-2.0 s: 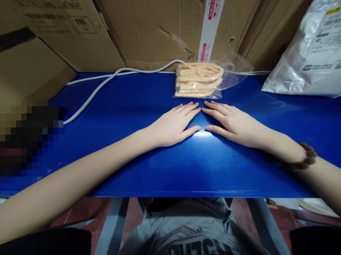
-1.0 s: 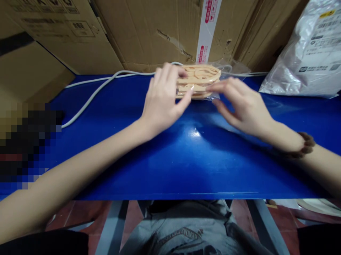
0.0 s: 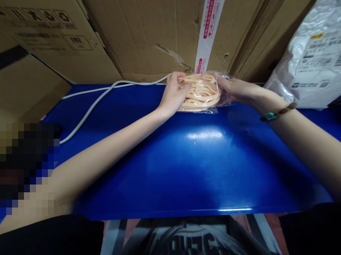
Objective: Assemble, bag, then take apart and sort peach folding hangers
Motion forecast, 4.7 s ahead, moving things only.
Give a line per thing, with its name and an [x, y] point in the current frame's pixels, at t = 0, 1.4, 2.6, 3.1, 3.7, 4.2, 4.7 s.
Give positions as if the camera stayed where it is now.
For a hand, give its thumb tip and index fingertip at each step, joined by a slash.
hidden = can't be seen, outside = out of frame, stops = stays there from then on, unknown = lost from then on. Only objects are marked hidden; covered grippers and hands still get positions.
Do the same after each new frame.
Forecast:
clear plastic bag: [201, 91] [198, 152] [243, 117] [276, 132] [307, 147] [323, 139] [323, 139]
clear plastic bag: hidden [194, 98] [194, 98] [194, 98] [192, 96] [199, 88] [188, 107]
bunch of peach folding hangers: [198, 91] [198, 153] [204, 165] stops
bunch of peach folding hangers: hidden [191, 98] [191, 98] [191, 98] [190, 96] [195, 88] [185, 107]
left hand: [189, 83]/[188, 76] [164, 120]/[162, 119] [183, 67]/[188, 35] [182, 95]/[172, 96] [177, 84]/[178, 82] [184, 90]/[183, 78] [171, 113]/[167, 88]
right hand: [212, 73]/[206, 91] [208, 151]/[197, 127] outside/[245, 101] unknown

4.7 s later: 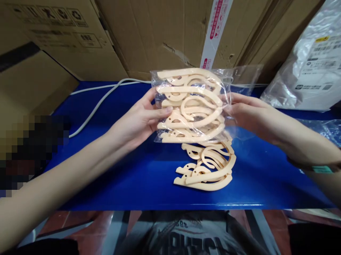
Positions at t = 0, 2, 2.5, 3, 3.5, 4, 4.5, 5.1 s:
clear plastic bag: [197, 105] [214, 86] [274, 114] [312, 131] [310, 114] stops
bunch of peach folding hangers: [192, 106] [202, 151] stops
peach folding hanger: hidden [195, 113] [195, 113] [194, 112] [205, 92] [239, 68] [242, 88] [223, 43]
peach hanger clip: hidden hidden hidden hidden hidden [208, 54] [201, 75] [182, 97]
left hand: [178, 111]/[174, 87] [177, 82]/[180, 48] [181, 104]/[188, 96] [180, 100]/[182, 103] [213, 42]/[212, 57] [218, 13]/[212, 38] [207, 61]/[203, 73] [210, 58]/[215, 74]
right hand: [220, 108]/[216, 107] [282, 70]/[238, 107] unknown

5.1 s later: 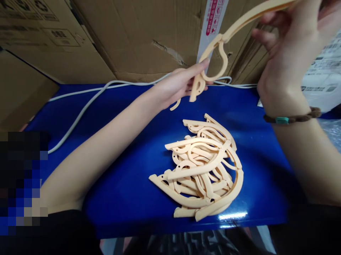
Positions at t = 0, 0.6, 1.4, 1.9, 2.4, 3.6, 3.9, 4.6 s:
peach folding hanger: [223, 41] [201, 50] [212, 81] [185, 78] [207, 63] [234, 60] [220, 52] [215, 81]
peach hanger arm: hidden hidden [231, 86] [217, 101] stops
peach hanger hook: hidden hidden hidden hidden [193, 86] [191, 103] stops
left hand: [206, 58]/[213, 76] [206, 68]/[214, 57] [187, 94]/[206, 83] [201, 52]/[189, 72] [198, 52]/[196, 74] [195, 88]/[191, 86] [199, 53]/[209, 71] [209, 70]/[206, 78]
right hand: outside [219, 49]/[217, 48] [214, 75]/[215, 88] [211, 79]/[217, 82] [210, 63]/[207, 63] [250, 29]/[248, 26] [243, 33]/[256, 26] [211, 74]/[205, 82]

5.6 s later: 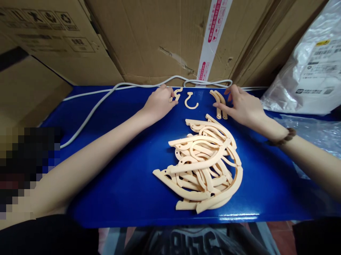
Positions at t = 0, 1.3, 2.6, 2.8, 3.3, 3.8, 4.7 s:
peach folding hanger: [197, 142] [198, 137] [210, 100] [227, 96] [227, 92] [229, 97] [259, 103]
peach hanger clip: hidden hidden hidden hidden hidden [187, 78] [178, 98]
left hand: [175, 102]/[174, 99] [192, 132]/[192, 127] [200, 62]/[213, 78] [203, 68]/[209, 75] [206, 62]/[207, 74] [194, 60]/[192, 72] [183, 83]/[184, 93]
right hand: [213, 105]/[224, 96] [195, 144]/[199, 134] [199, 94]/[195, 79] [208, 72]/[205, 67] [215, 58]/[218, 66] [215, 66]/[217, 65] [230, 66]/[225, 75]

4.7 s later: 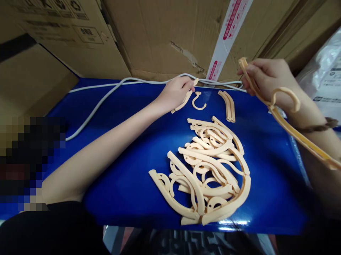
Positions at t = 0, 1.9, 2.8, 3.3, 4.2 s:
peach folding hanger: [273, 108] [225, 48] [212, 82] [206, 86] [200, 101]
peach hanger arm: hidden hidden [229, 95] [241, 105] hidden
left hand: [193, 81]/[193, 92] [220, 65]/[226, 70] [211, 107]/[223, 95] [206, 100]/[214, 91] [211, 59]/[200, 80]
right hand: [246, 65]/[240, 76] [288, 27]/[299, 12] [223, 85]/[227, 84] [236, 90]/[240, 91] [209, 85]/[203, 104]

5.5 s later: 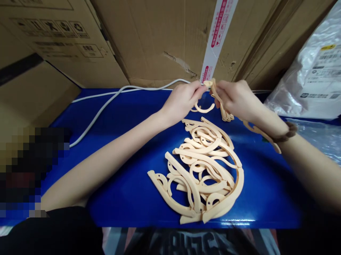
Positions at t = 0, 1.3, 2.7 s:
peach folding hanger: [234, 110] [219, 98] [229, 107]
peach hanger hook: [204, 105] [203, 114] [203, 114]
peach hanger clip: hidden [201, 93] [181, 102]
left hand: [204, 87]/[199, 101] [206, 87]/[206, 96] [196, 127]/[199, 124]

